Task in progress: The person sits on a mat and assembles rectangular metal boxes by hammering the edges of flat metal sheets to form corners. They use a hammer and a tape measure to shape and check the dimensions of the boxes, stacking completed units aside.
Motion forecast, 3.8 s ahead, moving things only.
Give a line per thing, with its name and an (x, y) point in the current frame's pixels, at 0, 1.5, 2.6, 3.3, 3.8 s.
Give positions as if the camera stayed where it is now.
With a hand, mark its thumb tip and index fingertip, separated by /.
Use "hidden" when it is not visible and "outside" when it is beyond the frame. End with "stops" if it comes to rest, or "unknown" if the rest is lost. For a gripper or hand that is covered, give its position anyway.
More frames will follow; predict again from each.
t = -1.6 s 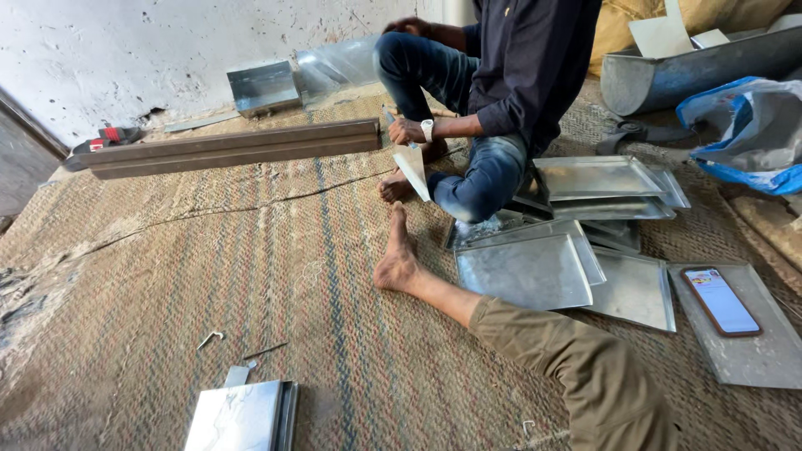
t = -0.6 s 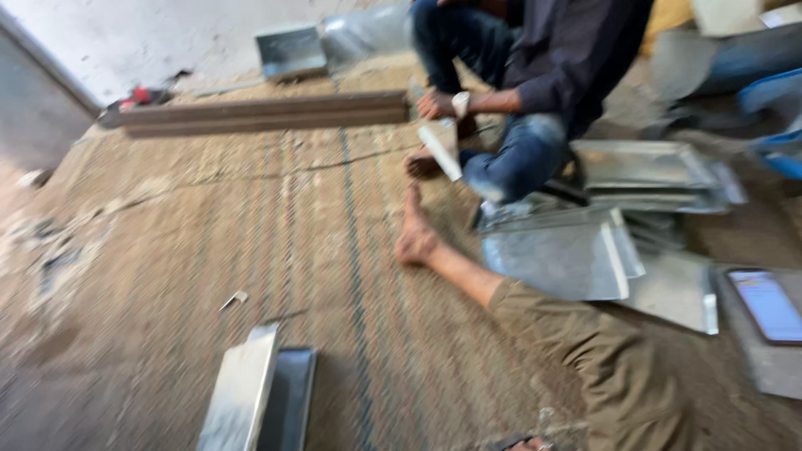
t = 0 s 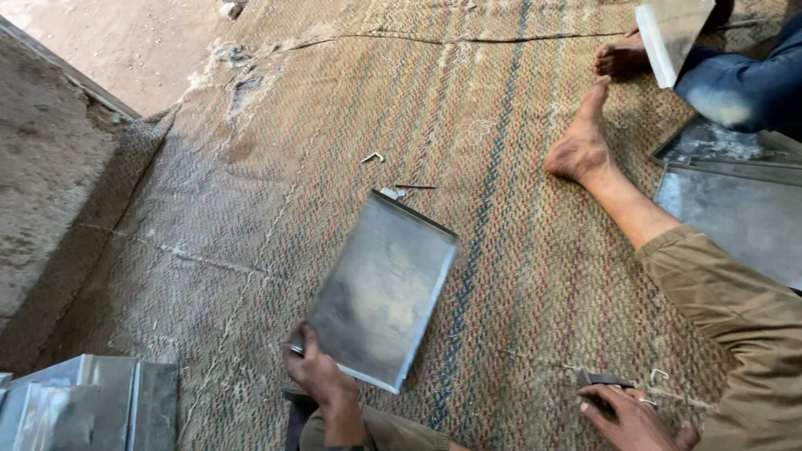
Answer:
mottled metal tray lid: (382, 291) (453, 308) (481, 339) stops
wooden-handled hammer: (610, 391) (616, 390) (630, 363) (636, 374) (636, 374)
left hand: (305, 329)/(303, 324) (399, 340)/(407, 348) (445, 352)/(438, 355) (438, 346)/(429, 347) (438, 349)/(433, 348)
right hand: (587, 404)/(587, 388) (577, 412)/(576, 390) (632, 390)/(613, 361) (551, 362)/(558, 369) (530, 361)/(541, 358)

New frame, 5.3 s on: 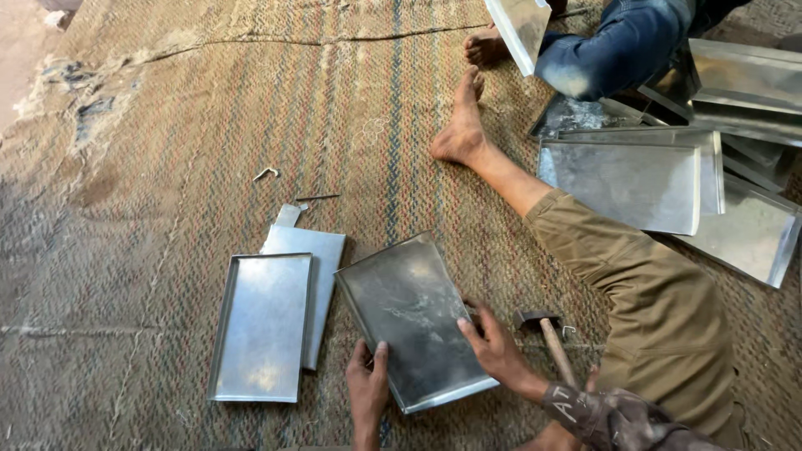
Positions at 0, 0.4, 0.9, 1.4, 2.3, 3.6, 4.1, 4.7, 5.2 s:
mottled metal tray lid: (414, 322) (431, 336) (430, 325) (418, 316) (409, 304) (443, 313) (427, 308) (431, 318) (404, 309)
shiny shallow metal tray: (262, 327) (262, 327) (262, 327) (262, 327) (262, 327) (267, 330) (220, 281) (220, 305) (220, 305)
flat shiny metal lid: (317, 269) (317, 269) (317, 269) (317, 269) (317, 269) (317, 269) (257, 242) (256, 263) (256, 263)
left hand: (383, 347)/(378, 341) (388, 346)/(382, 348) (291, 366)/(316, 336) (292, 356)/(331, 324) (318, 331)/(336, 326) (328, 296)/(299, 285) (295, 273)/(263, 270) (188, 232)/(131, 232) (159, 204)/(101, 206)
right hand: (465, 323)/(466, 301) (460, 331)/(460, 315) (455, 311)/(458, 305) (432, 203)/(458, 152) (418, 140)/(454, 54) (469, 307)/(476, 293) (458, 316)/(469, 302) (454, 318)/(461, 304) (428, 339)/(443, 319)

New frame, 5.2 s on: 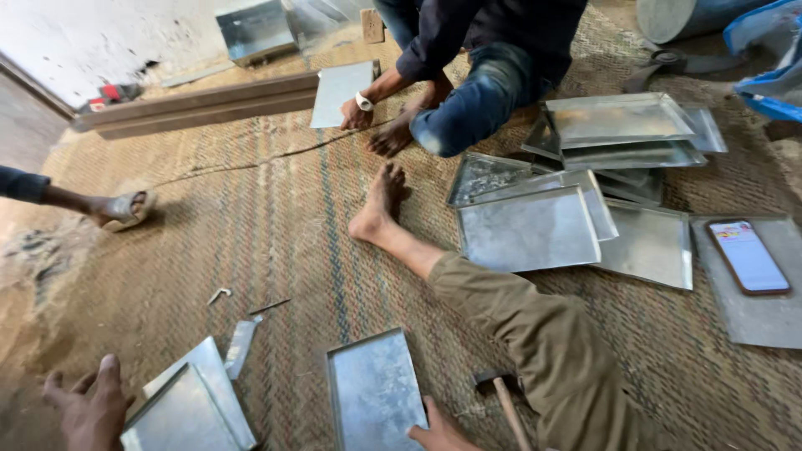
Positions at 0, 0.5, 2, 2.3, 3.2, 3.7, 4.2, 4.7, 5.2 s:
mottled metal tray lid: (377, 396) (391, 409) (457, 313) (413, 293) (374, 307) stops
open rectangular metal box: hidden hidden (172, 409) outside (390, 448) (399, 450) stops
left hand: (110, 357)/(53, 374) outside outside outside outside outside unknown
right hand: (406, 423)/(420, 396) (408, 412)/(421, 387) (484, 325)/(484, 316) (437, 297)/(441, 289) (451, 387)/(436, 357) (477, 362)/(466, 337) outside outside outside

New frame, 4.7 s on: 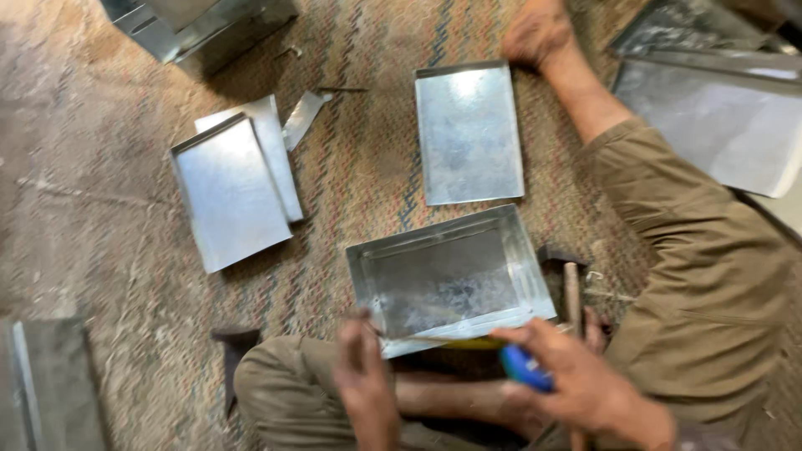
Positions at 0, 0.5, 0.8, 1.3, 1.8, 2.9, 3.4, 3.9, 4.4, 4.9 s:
blue and teal tape measure: (526, 368) (608, 388) (538, 373) (521, 369) (513, 367) (597, 377) (604, 374) (605, 372) (606, 367) (609, 252)
left hand: (374, 334)/(377, 325) (333, 266)/(337, 258) (333, 259)/(341, 243) (344, 253)/(356, 245) (340, 251)/(352, 245) (321, 255)/(336, 254) (322, 255)/(336, 254) (325, 254)/(338, 252) (322, 255)/(329, 250) (354, 373)/(360, 372)
right hand: (513, 395)/(502, 337) (587, 360)/(586, 349) (511, 332)/(517, 328) (492, 327)/(502, 326) (482, 326)/(489, 322) (555, 338)/(562, 347) (553, 334)/(565, 346) (553, 333)/(556, 341) (553, 324)/(554, 328) (550, 236)/(557, 228)

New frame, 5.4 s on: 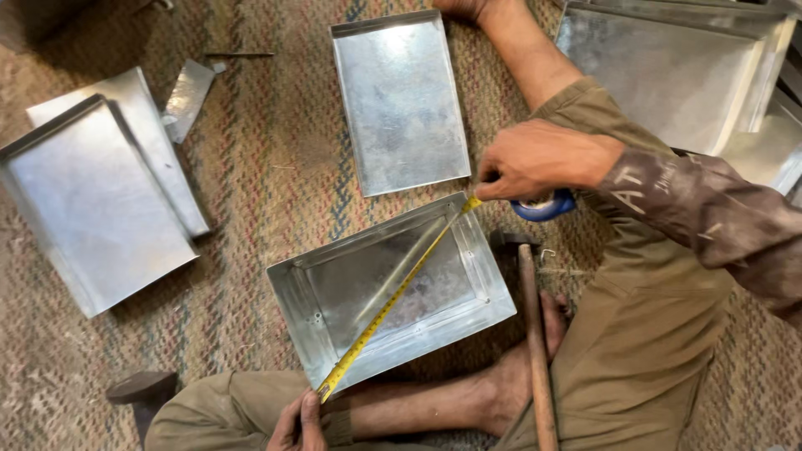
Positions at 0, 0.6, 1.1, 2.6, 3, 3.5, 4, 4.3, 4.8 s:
mottled metal tray lid: (401, 103) (401, 103) (401, 103) (401, 103) (397, 95) (373, 27) (386, 284) (398, 285) (392, 292)
open rectangular metal box: (391, 292) (391, 292) (391, 292) (391, 292) (391, 292) (391, 292) (391, 292) (401, 333) (401, 333)
blue and teal tape measure: (543, 203) (542, 182) (544, 184) (153, 377) (234, 332) (214, 337) stops
left hand: (310, 395)/(310, 388) (312, 411)/(311, 404) (312, 412)/(312, 406) (115, 352)/(128, 336) (226, 293)/(211, 282) (193, 282)/(204, 270) (251, 265)/(262, 229) (287, 253)/(298, 229) (318, 270)/(300, 223)
right hand: (481, 193)/(492, 186) (477, 197)/(494, 186) (476, 198)/(492, 186) (490, 117)/(504, 93) (452, 103)/(467, 93) (445, 92)/(438, 65) (468, 298)/(418, 285) (467, 321)/(423, 315) (478, 321)/(438, 315)

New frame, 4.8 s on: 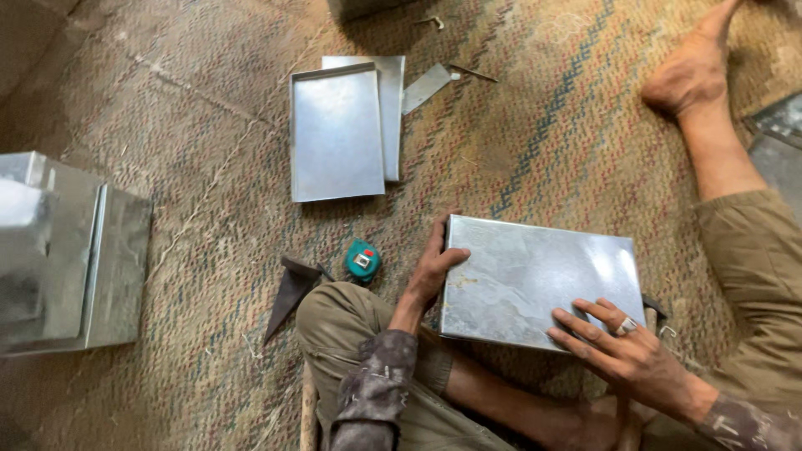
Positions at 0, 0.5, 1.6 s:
left hand: (463, 249)/(459, 210) (496, 254)/(475, 206) (459, 242)/(456, 222)
right hand: (589, 351)/(557, 326) (611, 353)/(583, 327) (643, 286)/(642, 262)

